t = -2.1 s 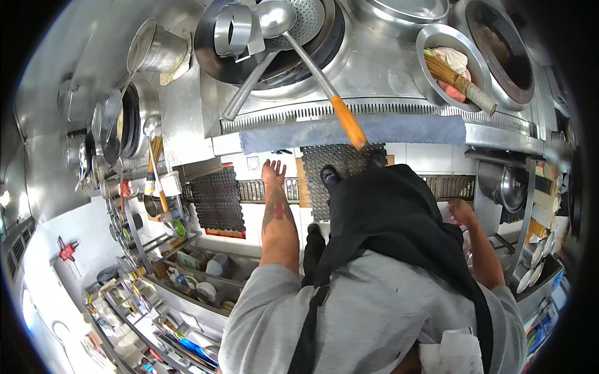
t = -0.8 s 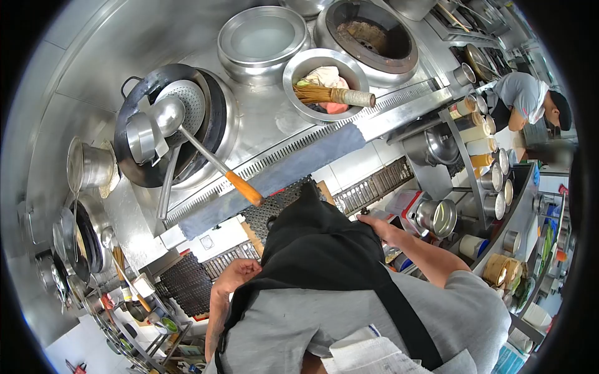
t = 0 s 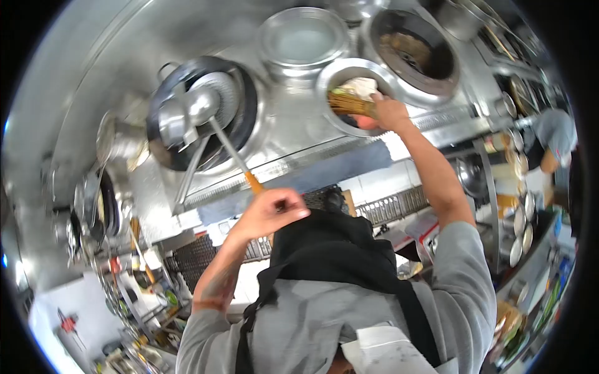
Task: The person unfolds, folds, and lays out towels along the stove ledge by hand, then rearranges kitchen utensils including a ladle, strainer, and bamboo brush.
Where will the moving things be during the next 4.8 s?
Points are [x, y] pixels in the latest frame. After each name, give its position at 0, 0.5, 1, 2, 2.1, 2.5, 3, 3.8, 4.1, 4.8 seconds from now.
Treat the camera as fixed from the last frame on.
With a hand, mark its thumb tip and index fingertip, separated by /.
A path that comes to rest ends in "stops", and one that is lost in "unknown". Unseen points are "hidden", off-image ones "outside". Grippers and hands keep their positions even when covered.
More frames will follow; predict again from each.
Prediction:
bamboo wok brush: [360, 106] [382, 107] [219, 94] [218, 111] stops
blue towel: hidden hidden hidden [364, 104] [367, 92] [357, 40] [256, 323] [278, 308] [263, 333] [239, 290]
pink towel: [366, 121] [366, 121] [366, 121] [365, 79] [378, 68] [379, 103] [371, 116] [354, 141] stops
cream-white cloth: [361, 88] [361, 88] [361, 88] [353, 79] [351, 69] [374, 65] [368, 78] [355, 106] stops
green cloth: [339, 92] [339, 92] [339, 92] [342, 90] [343, 80] hidden hidden [332, 129] stops
left hand: [304, 216]/[299, 214] [266, 259]/[266, 256] [261, 248]/[261, 236] [285, 185]/[305, 183] [342, 140]/[338, 132] [329, 20]/[333, 18] [212, 351]/[192, 311] [196, 283]/[204, 277] [137, 316]/[173, 297] [163, 308]/[176, 301]
right hand: [378, 117]/[375, 96] [385, 121]/[394, 112] [220, 124]/[231, 97] [366, 83]/[370, 80] [375, 70]/[377, 68] [386, 85]/[396, 73] [298, 315]/[300, 261] [384, 309]/[386, 299] [405, 347]/[391, 311] [334, 250]/[325, 223]

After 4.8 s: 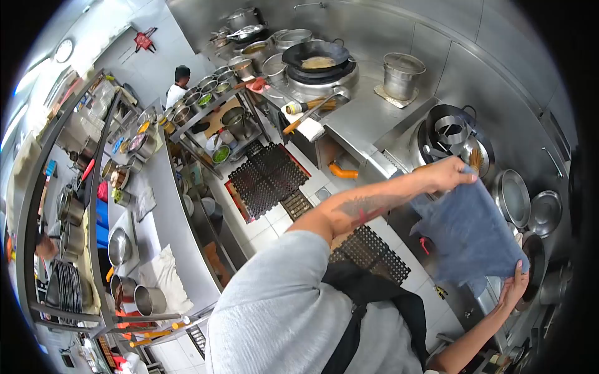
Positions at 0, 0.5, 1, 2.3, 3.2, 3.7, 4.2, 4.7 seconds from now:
blue towel: [470, 234] [499, 214] [510, 232] [486, 248] [482, 255] [425, 273] [435, 257] [457, 249]
left hand: [476, 178]/[475, 188] [496, 150]/[494, 155] [513, 165]/[513, 163] [482, 208]/[485, 191] [466, 229]/[478, 213] [407, 219]/[406, 221] [437, 199]/[437, 201] [425, 193]/[429, 191]
right hand: [521, 263]/[519, 254] [539, 246]/[538, 240] [545, 265]/[545, 262] [511, 277]/[521, 273] [488, 294]/[495, 296] [459, 308]/[461, 305] [504, 292]/[491, 284] [481, 291]/[483, 283]

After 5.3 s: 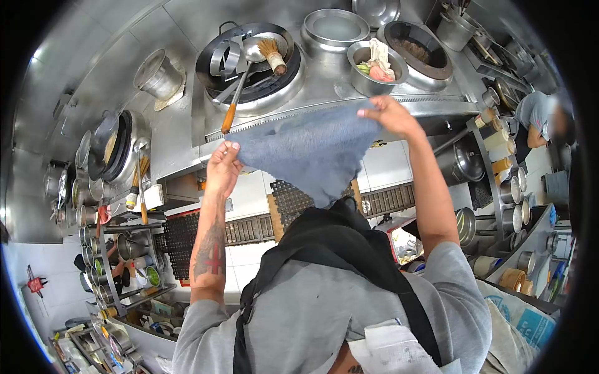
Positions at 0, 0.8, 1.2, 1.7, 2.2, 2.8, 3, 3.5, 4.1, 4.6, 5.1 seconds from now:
blue towel: [309, 151] [317, 80] [333, 56] [336, 113] [316, 129] [295, 148] [295, 158] [289, 134] stops
left hand: [238, 144]/[237, 145] [225, 58]/[223, 41] [204, 48]/[207, 44] [305, 8]/[320, 2] [284, 127]/[286, 117] [276, 137]/[273, 127] [280, 164]/[279, 154] [270, 124]/[265, 121] [285, 137]/[282, 114] unknown
right hand: [360, 114]/[360, 112] [403, 44]/[399, 39] [452, 38]/[448, 38] [317, 34]/[331, 21] [341, 116]/[345, 102] [303, 133]/[304, 114] [312, 165]/[311, 155] [297, 115]/[300, 106] [305, 130]/[294, 109] [386, 193]/[392, 178] [404, 201]/[408, 203]

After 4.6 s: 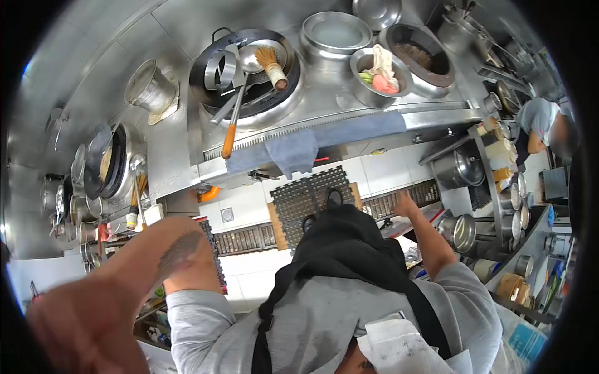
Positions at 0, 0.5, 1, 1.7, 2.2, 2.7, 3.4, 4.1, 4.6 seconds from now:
pink towel: [385, 84] [385, 84] [385, 84] [385, 84] [385, 84] [391, 95] [409, 52] [462, 59] [433, 144]
cream-white cloth: [382, 62] [382, 62] [382, 62] [390, 58] [380, 84] [374, 77] stops
right hand: [390, 209]/[396, 193] [407, 216]/[411, 216] [437, 187]/[440, 189] [450, 163]/[448, 149] [428, 159]/[429, 152] [429, 144]/[428, 136] [470, 107]/[470, 104] [449, 174]/[447, 167] unknown

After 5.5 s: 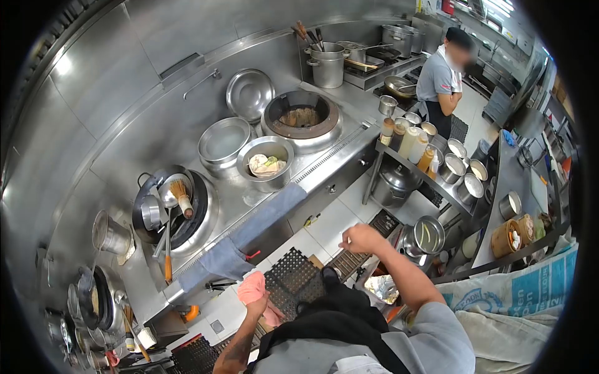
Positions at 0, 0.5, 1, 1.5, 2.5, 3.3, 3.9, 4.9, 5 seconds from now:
pink towel: [256, 293] [255, 290] [271, 247] [280, 233] [240, 184] [284, 131] [274, 134] [298, 105] [304, 107]
left hand: [268, 292]/[267, 288] [272, 294]/[270, 287] [287, 271]/[291, 270] [274, 256]/[272, 247] [202, 198]/[208, 198] [212, 153]/[224, 148] [198, 130]/[203, 135] [222, 76]/[221, 78] [230, 74]/[227, 73]
right hand: [341, 246]/[348, 243] [315, 276]/[336, 272] [282, 264]/[272, 250] [285, 235]/[275, 227] [257, 145]/[255, 148] [303, 79]/[301, 84] [300, 71]/[298, 78] [348, 66]/[350, 61] [353, 70]/[353, 65]

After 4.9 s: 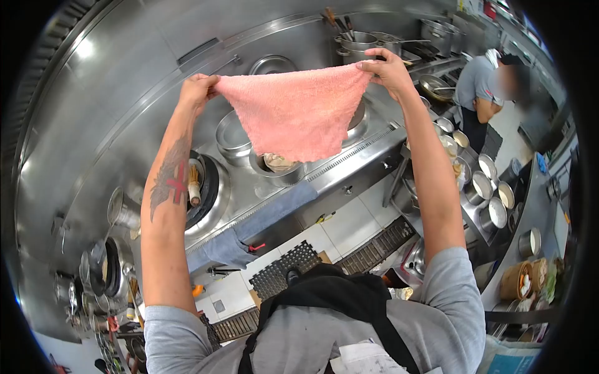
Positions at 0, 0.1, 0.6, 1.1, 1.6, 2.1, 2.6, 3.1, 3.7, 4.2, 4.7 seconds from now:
pink towel: [295, 110] [301, 113] [312, 139] [293, 148] [293, 147] [304, 150] [279, 162] [279, 165] [286, 174] [293, 181] [271, 160]
left hand: [218, 75]/[217, 76] [225, 72]/[224, 71] [243, 107]/[244, 99] [225, 107]/[225, 103] [226, 111]/[227, 109] [216, 133]/[218, 129] [201, 148]/[201, 150] [222, 177]/[205, 163] [237, 205]/[234, 193] [226, 198]/[224, 195] [190, 151]/[198, 147]
right hand: [360, 64]/[365, 58] [366, 70]/[368, 63] [377, 109]/[379, 99] [366, 124]/[364, 120] [364, 119]/[359, 111] [371, 120]/[368, 117] [360, 113]/[360, 113] [317, 140]/[316, 118] [338, 144]/[334, 134] [340, 153]/[340, 145] [335, 119]/[330, 111]

